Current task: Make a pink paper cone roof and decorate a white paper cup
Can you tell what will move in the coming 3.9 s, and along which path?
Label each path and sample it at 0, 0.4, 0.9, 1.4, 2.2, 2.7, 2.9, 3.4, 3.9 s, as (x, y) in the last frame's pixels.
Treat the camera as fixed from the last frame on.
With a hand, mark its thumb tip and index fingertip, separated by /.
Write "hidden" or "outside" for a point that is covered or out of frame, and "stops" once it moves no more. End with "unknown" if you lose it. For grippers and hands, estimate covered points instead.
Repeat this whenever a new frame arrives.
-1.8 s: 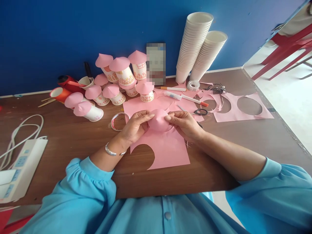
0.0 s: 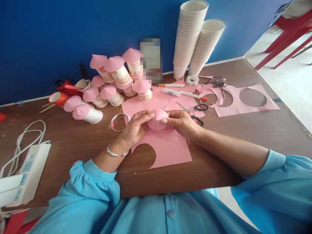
left hand: (154, 113)/(152, 117) (155, 114)/(152, 118) (155, 114)/(153, 117) (151, 112)/(149, 116) (150, 111)/(149, 114) (153, 112)/(153, 116) (153, 113)/(152, 117) (146, 105)/(150, 116) (154, 114)/(152, 120)
right hand: (161, 121)/(162, 122) (162, 122)/(160, 124) (163, 117)/(163, 123) (167, 110)/(167, 120) (165, 112)/(167, 118) (165, 111)/(167, 119) (163, 115)/(167, 119) (162, 117)/(167, 121) (162, 117)/(166, 122)

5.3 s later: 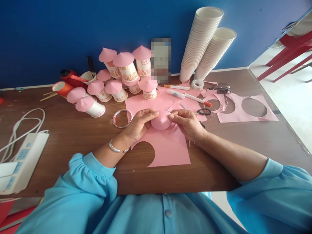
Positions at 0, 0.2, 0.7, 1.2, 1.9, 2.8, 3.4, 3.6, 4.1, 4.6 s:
pink paper cone: (161, 120) (161, 120) (162, 120) (149, 101) (142, 109) (125, 115) stops
left hand: (159, 112)/(156, 117) (158, 112)/(155, 117) (159, 112)/(155, 117) (141, 94)/(144, 96) (139, 104)/(138, 103) (124, 108)/(121, 104) (145, 116)/(152, 114) (142, 116)/(150, 112) (144, 128)/(148, 125) (148, 132)/(153, 127)
right hand: (168, 115)/(172, 122) (171, 111)/(172, 122) (169, 114)/(172, 119) (167, 118)/(163, 116) (167, 121)/(163, 122) (166, 122)/(163, 121) (170, 118)/(169, 121) (176, 117)/(173, 115) (180, 123)/(179, 122) (173, 129)/(170, 124)

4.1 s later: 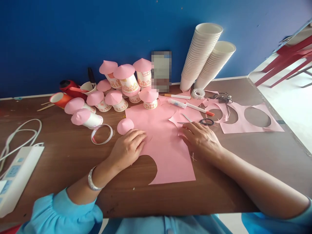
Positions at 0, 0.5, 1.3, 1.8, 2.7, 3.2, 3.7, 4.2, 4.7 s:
plain white paper cup: hidden hidden hidden hidden hidden hidden hidden (186, 99) (153, 121)
large pink paper sheet with a round corner cutout: (167, 153) (167, 153) (167, 157) (166, 145) (166, 156) stops
left hand: (145, 140)/(150, 137) (150, 145)/(155, 139) (151, 148)/(151, 142) (146, 133)/(149, 126) (166, 168)/(170, 140) (196, 75)/(187, 50) (210, 39)/(202, 31) (183, 101)/(187, 90) (155, 132)/(150, 114)
right hand: (183, 134)/(182, 133) (175, 141)/(173, 136) (172, 147)/(168, 138) (169, 136)/(163, 128) (200, 118)/(194, 115) (210, 27)/(206, 35) (206, 22)/(207, 23) (213, 90)/(216, 106) (166, 123)/(170, 130)

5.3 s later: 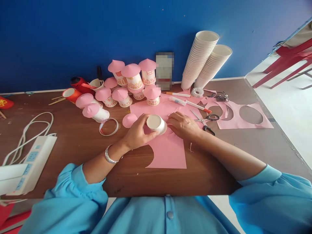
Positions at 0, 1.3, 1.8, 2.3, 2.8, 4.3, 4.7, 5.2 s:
right hand: (169, 124)/(168, 125) (175, 86)/(164, 82) (172, 81)/(163, 75) (176, 87)/(166, 79) (174, 116)/(170, 113) (176, 122)/(173, 122) (179, 119)/(175, 120) (202, 105)/(200, 107)

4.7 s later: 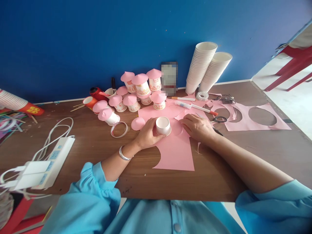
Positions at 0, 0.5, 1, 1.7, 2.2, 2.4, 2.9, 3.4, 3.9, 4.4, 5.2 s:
white marker with red ends: (204, 110) (204, 110) hidden hidden (192, 109) (169, 130) (165, 126) (166, 127) (167, 125) (165, 122) (145, 136)
left hand: (166, 134)/(162, 122) (165, 133)/(162, 122) (166, 132)/(163, 122) (166, 132)/(163, 122) (164, 135)/(159, 113) (164, 137)/(164, 124) (155, 127)/(153, 133) (155, 128)/(151, 139) (152, 127)/(148, 138) (156, 128)/(159, 129) (160, 137)/(164, 134)
right hand: (184, 121)/(181, 122) (207, 107)/(205, 110) (192, 107)/(189, 102) (196, 102)/(194, 102) (189, 108)/(189, 109) (173, 132)/(171, 132) (180, 122)/(176, 121) (181, 122)/(177, 121) (191, 111)/(188, 113) (181, 122)/(177, 121) (171, 135)/(170, 133)

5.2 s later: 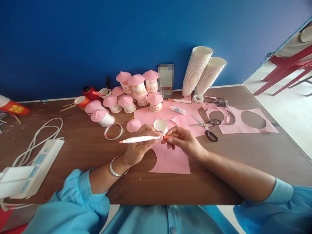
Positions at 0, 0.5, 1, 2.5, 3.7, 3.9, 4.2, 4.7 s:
white marker with red ends: (141, 139) (144, 138) (147, 139) (148, 134) (174, 124) (183, 122) (182, 122) (182, 111)
left hand: (157, 140)/(161, 137) (158, 140)/(163, 137) (160, 142)/(165, 139) (157, 136)/(159, 134) (159, 139)/(153, 129) (160, 138)/(149, 116) (162, 135)/(157, 120) (154, 122)/(162, 123)
right hand: (168, 138)/(167, 136) (168, 140)/(164, 137) (167, 141)/(165, 140) (166, 139)/(165, 143) (188, 118)/(188, 123) (194, 110)/(199, 121) (194, 108)/(193, 117) (194, 106)/(189, 110)

